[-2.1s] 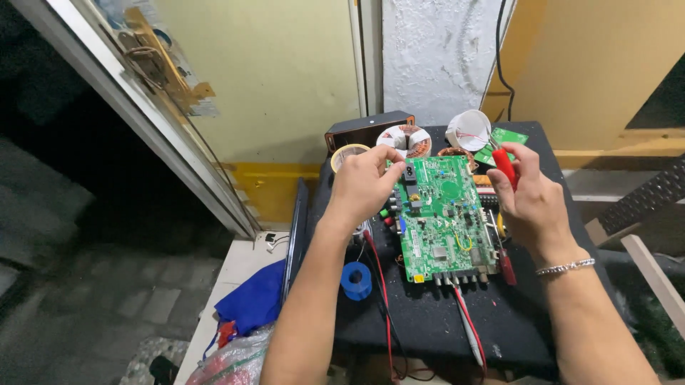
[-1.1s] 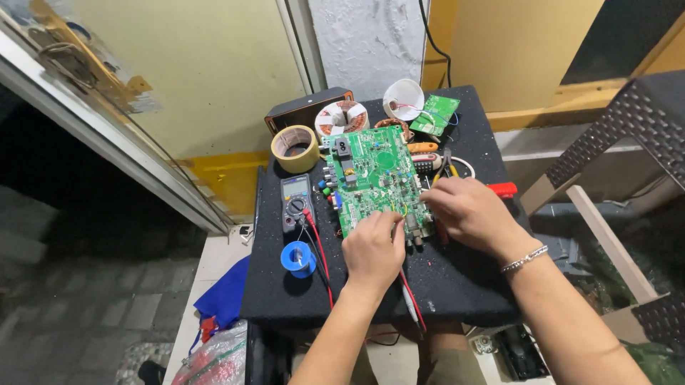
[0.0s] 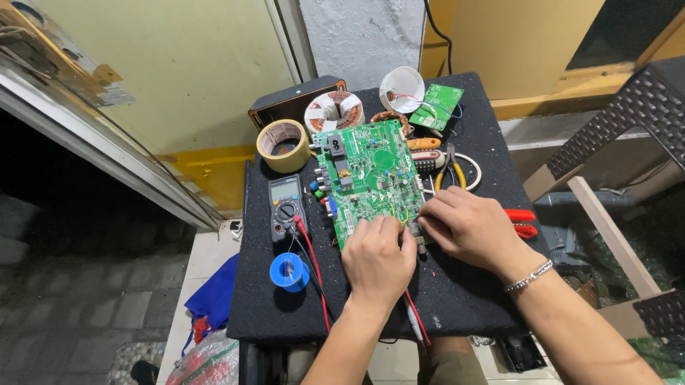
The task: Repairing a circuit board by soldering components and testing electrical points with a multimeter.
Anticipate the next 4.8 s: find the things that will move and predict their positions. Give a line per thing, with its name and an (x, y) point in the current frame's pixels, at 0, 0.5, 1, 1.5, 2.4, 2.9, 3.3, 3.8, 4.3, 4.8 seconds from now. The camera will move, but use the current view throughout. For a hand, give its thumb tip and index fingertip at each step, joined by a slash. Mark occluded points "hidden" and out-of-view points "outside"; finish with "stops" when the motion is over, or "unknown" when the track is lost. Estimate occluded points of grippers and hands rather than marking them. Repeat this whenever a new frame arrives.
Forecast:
red utility knife: (514, 217) (514, 216) (513, 215) (514, 214) (510, 213) (538, 218) (532, 226) (522, 232) (510, 239) (539, 247)
small red-handled screwdriver: (441, 231) (441, 231) (441, 231) (441, 231) (441, 231) (441, 231) (439, 218) (439, 210) stops
right hand: (423, 217)/(429, 218) (423, 216)/(428, 218) (422, 214)/(426, 217) (422, 215)/(427, 216) (419, 217)/(427, 221) (438, 206)/(448, 200) (438, 227)/(434, 206) (463, 187)/(467, 194) (463, 190)/(469, 200) (447, 218)/(451, 221)

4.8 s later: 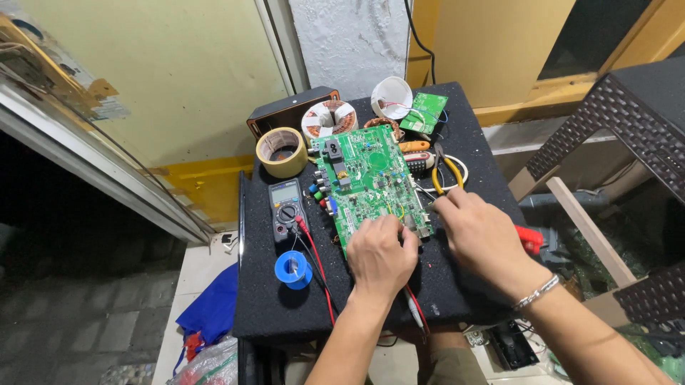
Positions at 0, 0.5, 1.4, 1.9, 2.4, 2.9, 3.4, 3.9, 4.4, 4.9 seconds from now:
red utility knife: (527, 236) (517, 257) (513, 235) (497, 239) stops
right hand: (442, 214)/(446, 217) (430, 227)/(429, 221) (435, 222)/(429, 220) (421, 232)/(413, 224) (421, 230)/(415, 223) stops

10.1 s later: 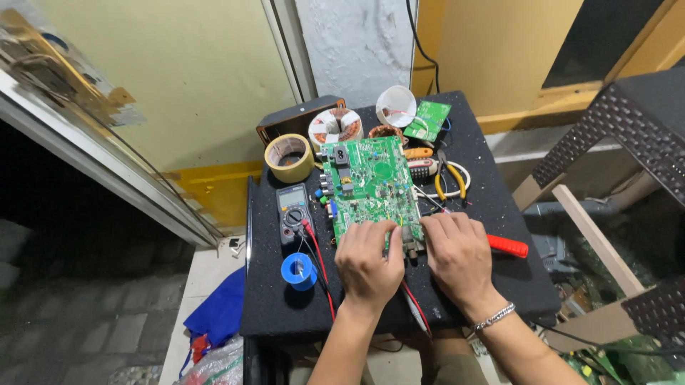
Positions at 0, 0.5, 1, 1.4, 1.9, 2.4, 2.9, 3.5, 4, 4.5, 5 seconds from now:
red utility knife: (504, 245) (532, 234) (497, 205) (475, 184) (461, 180) (460, 181) stops
left hand: (395, 228)/(397, 228) (399, 233)/(391, 237) (410, 220)/(389, 226) (409, 218)/(387, 225) (405, 215)/(387, 225) (394, 213)/(383, 226) (389, 205)/(383, 224) (381, 203)/(383, 221) (383, 210)/(390, 215) stops
right hand: (430, 228)/(422, 222) (449, 214)/(442, 207) (434, 221)/(426, 221) (429, 222)/(421, 222) (419, 221)/(413, 221) stops

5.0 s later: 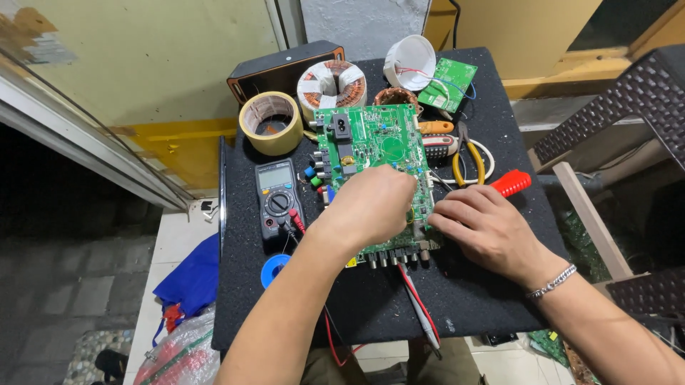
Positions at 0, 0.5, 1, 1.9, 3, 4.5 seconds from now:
red utility knife: (507, 185) (506, 186) (503, 182) (507, 187) (456, 214) (456, 214)
left hand: (401, 202)/(403, 209) (401, 201)/(400, 210) (396, 198)/(401, 202) (398, 195)/(397, 203) (431, 142)/(429, 148) unknown
right hand: (446, 224)/(434, 220) (441, 223)/(434, 220) (443, 221)/(432, 224) (444, 219)/(434, 221) (448, 155)/(445, 135) (491, 188)/(477, 198)

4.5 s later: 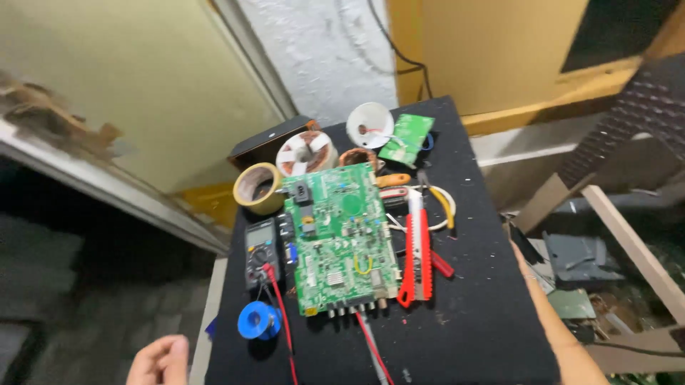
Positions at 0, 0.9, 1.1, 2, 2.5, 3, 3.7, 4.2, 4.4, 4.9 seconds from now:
orange and black soldering iron: hidden (553, 208) (590, 202) (426, 156) (318, 243) (315, 272) (320, 278) stops
right hand: (498, 226)/(490, 236) (602, 243)/(579, 247) (628, 241)/(601, 234) (482, 193)/(457, 163) (339, 247)/(333, 236) (330, 273)/(327, 262) (333, 273)/(330, 266) stops

